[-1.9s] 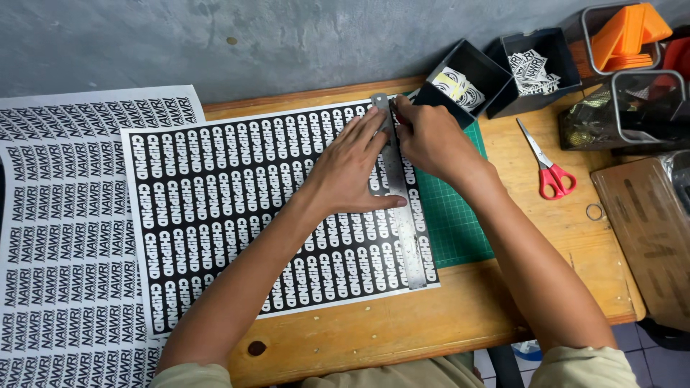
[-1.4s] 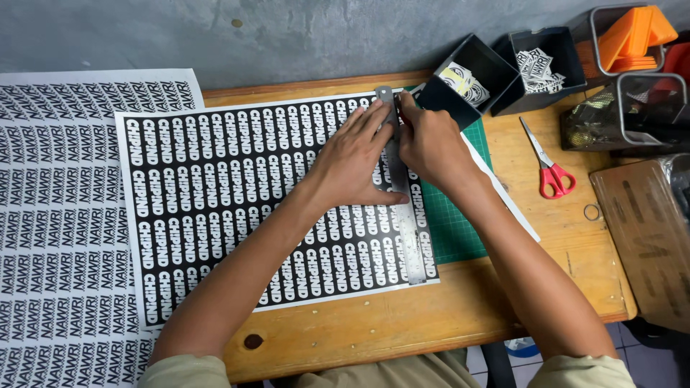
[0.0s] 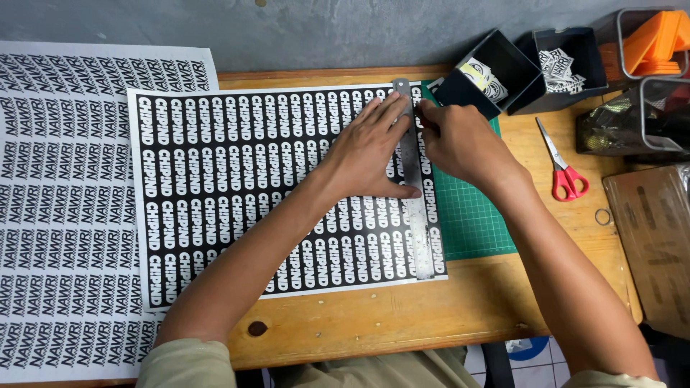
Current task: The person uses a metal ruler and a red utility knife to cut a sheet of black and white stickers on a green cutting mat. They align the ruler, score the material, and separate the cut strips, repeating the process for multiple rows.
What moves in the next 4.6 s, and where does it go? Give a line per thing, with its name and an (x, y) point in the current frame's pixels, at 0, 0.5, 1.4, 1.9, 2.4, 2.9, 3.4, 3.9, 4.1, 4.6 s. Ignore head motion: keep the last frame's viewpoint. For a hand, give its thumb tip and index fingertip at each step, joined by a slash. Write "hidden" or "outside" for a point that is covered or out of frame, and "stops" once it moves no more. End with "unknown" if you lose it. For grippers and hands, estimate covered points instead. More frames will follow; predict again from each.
red utility knife: (418, 115) (421, 135) (425, 166) (427, 180) (426, 192) (428, 192) (429, 218) (433, 229) (433, 229) (435, 255)
left hand: (422, 198)/(410, 123) (418, 199)/(409, 126) (420, 197)/(409, 125) (423, 199)/(410, 120) (421, 194)/(415, 136) (426, 239)/(416, 141) stops
right hand: (426, 130)/(424, 125) (430, 150)/(424, 147) (434, 183)/(427, 168) (437, 203)/(426, 167) (437, 213)/(429, 177) (439, 212)/(430, 177) (439, 246)/(431, 203) (444, 258)/(435, 215) (442, 257)/(434, 217) (441, 292)/(441, 242)

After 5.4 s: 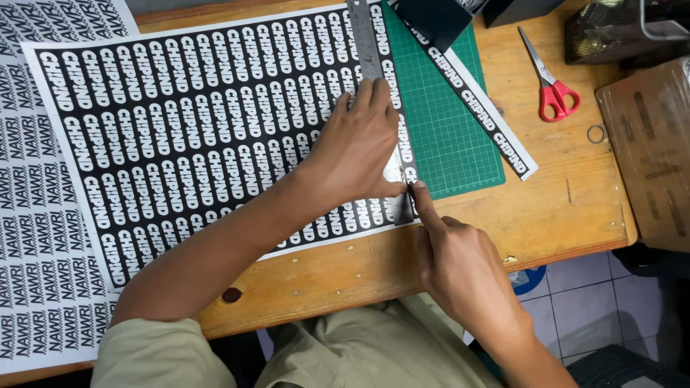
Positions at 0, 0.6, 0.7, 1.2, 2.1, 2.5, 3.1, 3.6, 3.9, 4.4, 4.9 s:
red utility knife: (412, 199) (413, 209) (414, 212) (414, 213) (408, 170) (404, 160) (415, 200) (408, 129) (402, 117) (402, 150) (411, 188)
right hand: (423, 233)/(418, 183) (424, 253)/(422, 196) (426, 259)/(423, 200) (423, 257)/(423, 201) (415, 200)/(413, 152) (417, 192)/(407, 148) (422, 232)/(418, 183) (414, 157)/(408, 116) (406, 144)/(406, 105) (411, 184)/(408, 136) (424, 237)/(420, 181)

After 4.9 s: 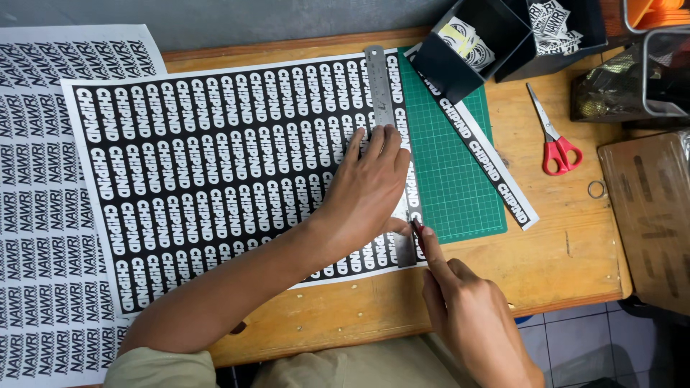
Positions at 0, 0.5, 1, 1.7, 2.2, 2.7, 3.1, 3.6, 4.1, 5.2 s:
red utility knife: (418, 233) (420, 243) (422, 256) (432, 123) (415, 129) (417, 129) (445, 212) (458, 270) (443, 259) (456, 130)
metal ruler: (391, 156) (391, 156) (391, 156) (391, 156) (391, 156) (391, 156) (391, 156) (391, 156) (391, 175) (398, 174)
black CHPND sticker sheet: (252, 176) (252, 176) (252, 176) (252, 176) (252, 176) (252, 176) (252, 176) (263, 177) (265, 186) (265, 187)
black box with yellow and white stickers: (467, 45) (467, 45) (467, 45) (467, 45) (467, 45) (467, 45) (467, 45) (467, 45) (467, 45) (471, 74)
green cutting mat: (451, 153) (451, 153) (451, 153) (451, 153) (451, 153) (451, 153) (451, 153) (459, 164) (461, 170) (480, 176)
left hand: (408, 230)/(397, 153) (411, 233)/(399, 153) (411, 231)/(399, 151) (410, 232)/(399, 159) (391, 223)/(394, 159) (395, 222)/(394, 158) (363, 285)/(393, 219) (363, 279)/(389, 253) (375, 294)/(392, 255) (358, 271)/(396, 243)
right hand: (428, 282)/(428, 227) (430, 291)/(429, 238) (431, 304)/(432, 252) (429, 144)/(433, 114) (426, 147)/(422, 118) (428, 146)/(425, 121) (457, 220)/(453, 205) (458, 265)/(451, 239) (443, 261)/(439, 230) (459, 138)/(475, 106)

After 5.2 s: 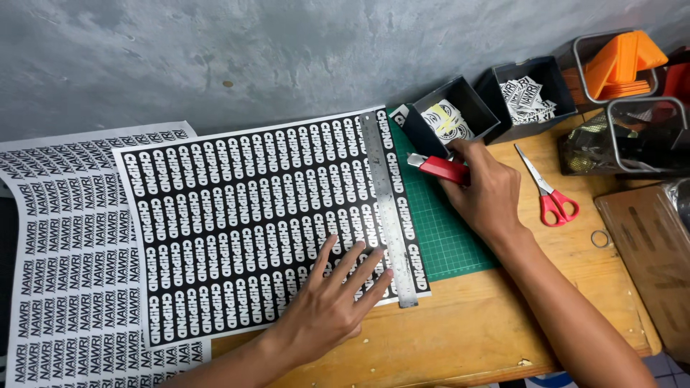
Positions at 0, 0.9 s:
red utility knife: (440, 168) (548, 199)
black box with yellow and white stickers: (447, 121) (566, 141)
left hand: (357, 301)/(389, 271) (389, 308)/(394, 249)
right hand: (444, 175)/(452, 146) (540, 200)/(576, 184)

